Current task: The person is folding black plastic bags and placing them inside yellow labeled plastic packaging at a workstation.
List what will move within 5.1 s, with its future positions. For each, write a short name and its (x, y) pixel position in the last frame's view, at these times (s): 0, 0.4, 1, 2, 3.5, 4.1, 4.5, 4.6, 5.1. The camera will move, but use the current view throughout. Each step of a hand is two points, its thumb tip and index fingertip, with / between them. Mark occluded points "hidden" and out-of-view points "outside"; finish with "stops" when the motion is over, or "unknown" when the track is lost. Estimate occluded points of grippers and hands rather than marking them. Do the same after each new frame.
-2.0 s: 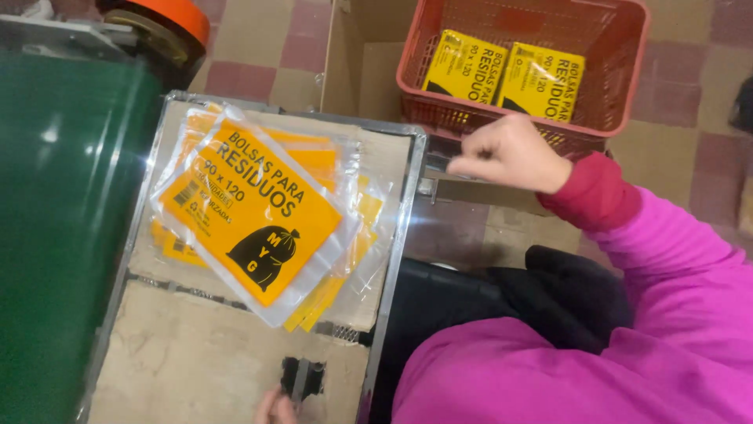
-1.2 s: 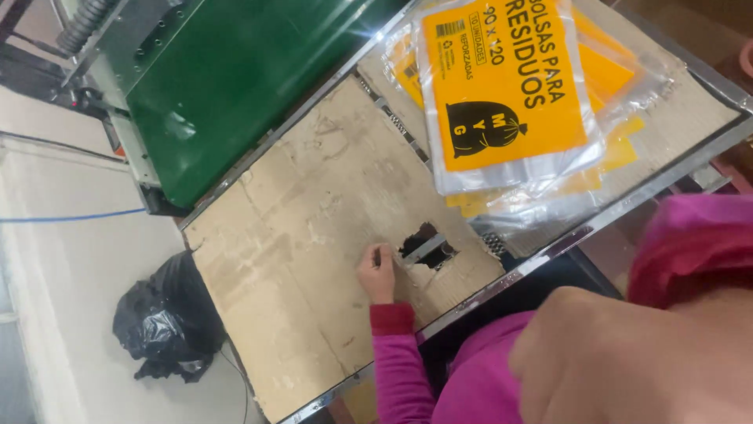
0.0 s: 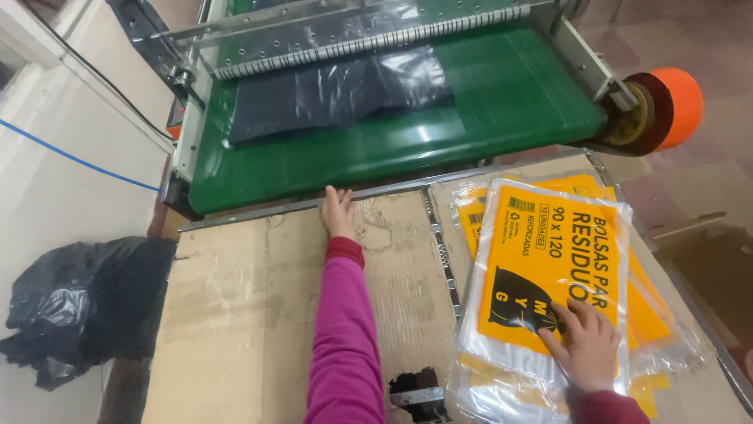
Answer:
black plastic bags: (339, 88) (339, 194) hidden (327, 419) (304, 298) (302, 359) outside outside outside
left hand: (328, 187)/(336, 188) (299, 235)/(306, 230) outside/(121, 409) outside (204, 270)/(218, 271) (188, 318)/(189, 307) outside/(258, 402) (341, 383)/(327, 351) outside
right hand: (542, 333)/(556, 306) (540, 331)/(553, 304) outside (570, 395)/(576, 388) (506, 247)/(495, 241) (525, 251)/(514, 244) (466, 411)/(464, 365) (390, 390)/(396, 345) outside/(400, 384)

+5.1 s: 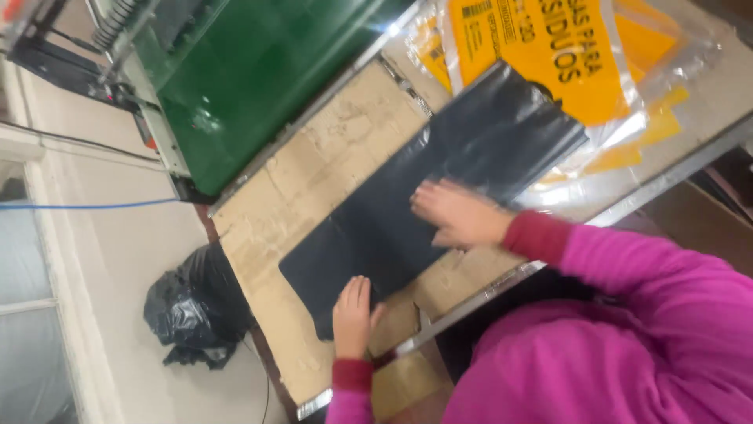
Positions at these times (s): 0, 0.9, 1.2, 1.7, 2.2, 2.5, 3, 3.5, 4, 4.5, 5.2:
black plastic bags: (424, 194) (450, 179) (449, 183) (487, 184) (498, 250) (495, 240) (511, 185) (547, 47) (512, 216) (435, 197) (430, 263)
yellow labeled plastic package: (541, 53) (541, 53) (541, 53) (541, 53) (529, 29) (522, 22) (458, 108) (350, 171) (343, 175) (316, 193) (333, 198)
left hand: (382, 300)/(363, 276) (395, 223)/(388, 232) (399, 227)/(388, 233) (436, 148)/(430, 142) (502, 132)/(501, 119) (504, 116)/(498, 111) (412, 186)/(409, 186) (391, 237)/(387, 234) (389, 219)/(383, 214) (366, 256)/(356, 251) (368, 291)/(367, 292)
right hand: (444, 234)/(424, 195) (502, 212)/(487, 203) (494, 157)/(495, 135) (518, 143)/(518, 108) (547, 236)/(535, 226) (546, 230)/(531, 222) (551, 143)/(544, 135) (637, 74)/(645, 40) (576, 194)/(567, 183) (493, 216)/(488, 197) (422, 190)/(425, 187)

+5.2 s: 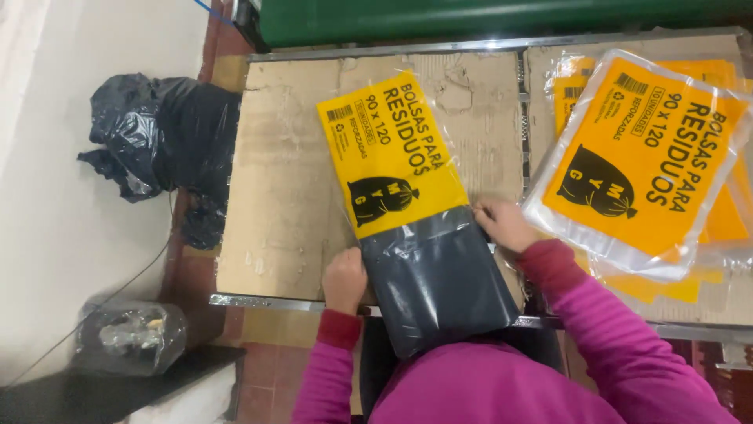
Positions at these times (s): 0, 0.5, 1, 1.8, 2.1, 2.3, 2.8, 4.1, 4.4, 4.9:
black plastic bags: (435, 277) (465, 322) outside hidden hidden hidden hidden hidden hidden hidden
black plastic bags: hidden hidden hidden hidden hidden hidden outside (470, 7) (490, 157) (444, 87)
yellow labeled plastic package: (391, 155) (449, 260) (734, 398) outside outside hidden hidden hidden hidden hidden
yellow labeled plastic package: (638, 159) (638, 159) (638, 159) (638, 159) (657, 171) (659, 167) (670, 174) (674, 140) stops
left hand: (359, 259)/(358, 259) (412, 359)/(401, 363) (408, 213)/(404, 212) (488, 214)/(475, 217) (493, 215)/(481, 217) (494, 204)/(481, 208) (462, 125)/(460, 130) (383, 91)/(392, 87) (297, 267)/(313, 240) (304, 36)/outside
right hand: (478, 212)/(479, 211) (554, 327)/(560, 325) outside (733, 335)/(739, 338) (613, 253)/(627, 229) (628, 247)/(635, 229) (597, 178)/(601, 178) (599, 163)/(606, 146) (608, 188)/(635, 162) (659, 101)/(651, 90)

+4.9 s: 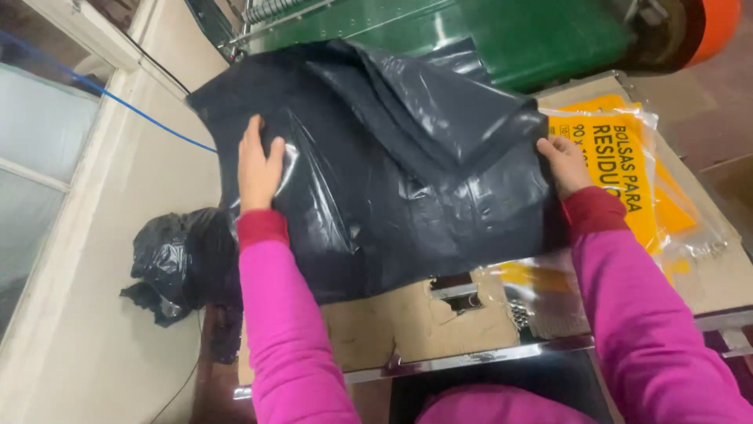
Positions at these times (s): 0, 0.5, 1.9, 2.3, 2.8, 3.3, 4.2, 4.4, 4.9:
black plastic bags: (382, 171) (390, 197) (417, 238) (395, 216) (408, 250) (369, 252) (462, 243) (457, 275) (486, 275)
left hand: (273, 152)/(252, 131) (282, 304)/(278, 309) (354, 196)/(351, 191) (262, 203)/(290, 205) (296, 213)/(295, 207) (299, 341)/(301, 328) (358, 335)/(354, 313) (394, 340)/(390, 335) (396, 290)/(390, 285)
right hand: (544, 154)/(537, 148) (546, 233)/(557, 235) (484, 133)/(487, 132) (528, 173)/(515, 169) (487, 159)/(483, 150) (548, 287)/(538, 270) (419, 320)/(416, 278) (410, 357)/(405, 335) (483, 334)/(469, 327)

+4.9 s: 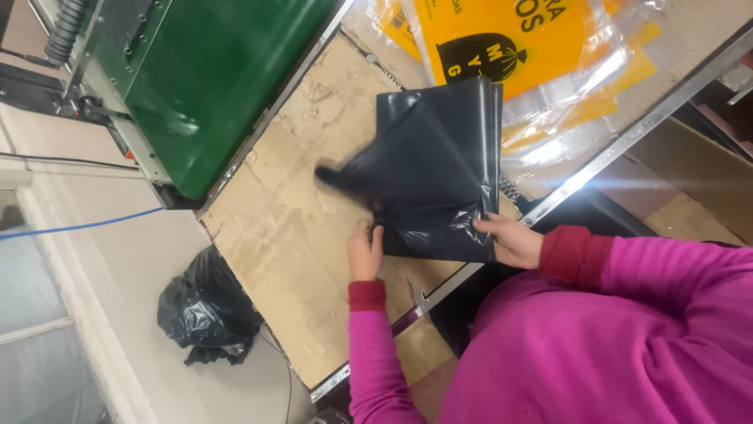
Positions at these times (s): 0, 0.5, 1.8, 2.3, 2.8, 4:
black plastic bags: (435, 174) (436, 174) (494, 195) (431, 96) (540, 104) (452, 238)
yellow labeled plastic package: (506, 35) (506, 35) (453, 82) (359, 153) (328, 186) (329, 172)
left hand: (380, 229)/(372, 227) (384, 194)/(366, 194) (436, 153)/(431, 153) (395, 231)/(393, 221) (403, 197)/(388, 206) (351, 247)/(342, 246)
right hand: (476, 219)/(461, 218) (496, 98)/(498, 66) (533, 154)/(520, 148) (458, 101)/(455, 92) (620, 98)/(616, 80) (468, 174)/(476, 178)

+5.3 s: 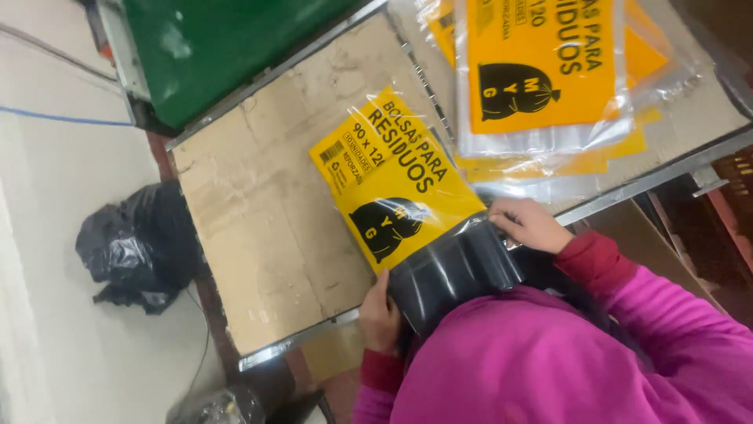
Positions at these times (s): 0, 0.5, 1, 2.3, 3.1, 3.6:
black plastic bags: (445, 265) outside outside hidden hidden hidden
black plastic bags: hidden hidden hidden outside (238, 93) (288, 183)
yellow labeled plastic package: (394, 183) outside outside hidden hidden hidden
right hand: (490, 217)/(491, 220) outside outside (527, 133)/(536, 105) (496, 114)/(518, 57) (546, 126)/(536, 125)

